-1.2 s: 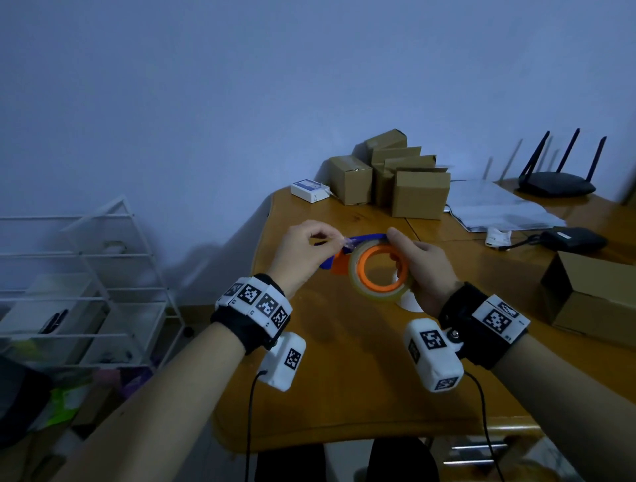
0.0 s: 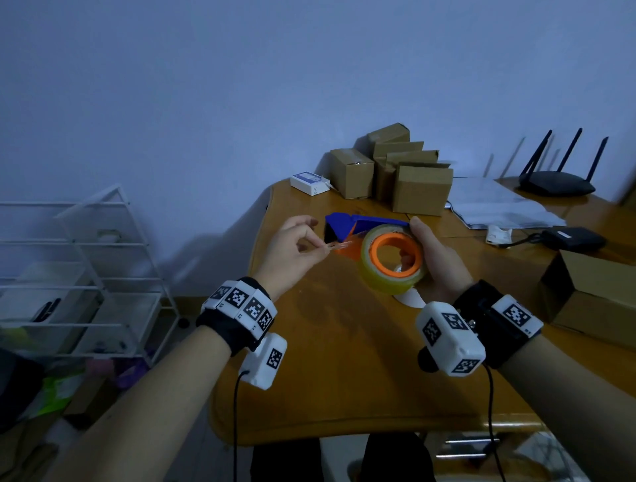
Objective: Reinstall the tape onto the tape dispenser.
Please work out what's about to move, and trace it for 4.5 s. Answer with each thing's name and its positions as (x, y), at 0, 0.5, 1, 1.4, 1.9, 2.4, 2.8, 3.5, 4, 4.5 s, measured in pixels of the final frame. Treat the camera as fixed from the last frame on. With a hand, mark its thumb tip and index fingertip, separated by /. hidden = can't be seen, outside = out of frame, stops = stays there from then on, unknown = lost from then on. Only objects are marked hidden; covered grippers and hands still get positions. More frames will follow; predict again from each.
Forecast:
blue and orange tape dispenser with tape roll: (380, 248) (380, 255) (382, 261) (385, 262) (384, 263) (387, 277) (390, 271) (369, 280) (355, 307) (358, 309)
left hand: (328, 248)/(323, 251) (325, 243)/(324, 241) (317, 245)/(314, 243) (321, 251)/(318, 248) (346, 265)/(340, 233) (341, 281)/(340, 262) (336, 281)/(346, 255) (332, 270)/(337, 267) (332, 293)/(339, 287) (331, 293)/(339, 289)
right hand: (410, 220)/(397, 248) (403, 225)/(387, 254) (405, 232)/(386, 255) (411, 230)/(395, 255) (405, 232)/(387, 258) (403, 240)/(391, 272) (404, 232)/(395, 263) (385, 249)/(379, 264) (367, 271)/(362, 294) (365, 307)/(364, 300)

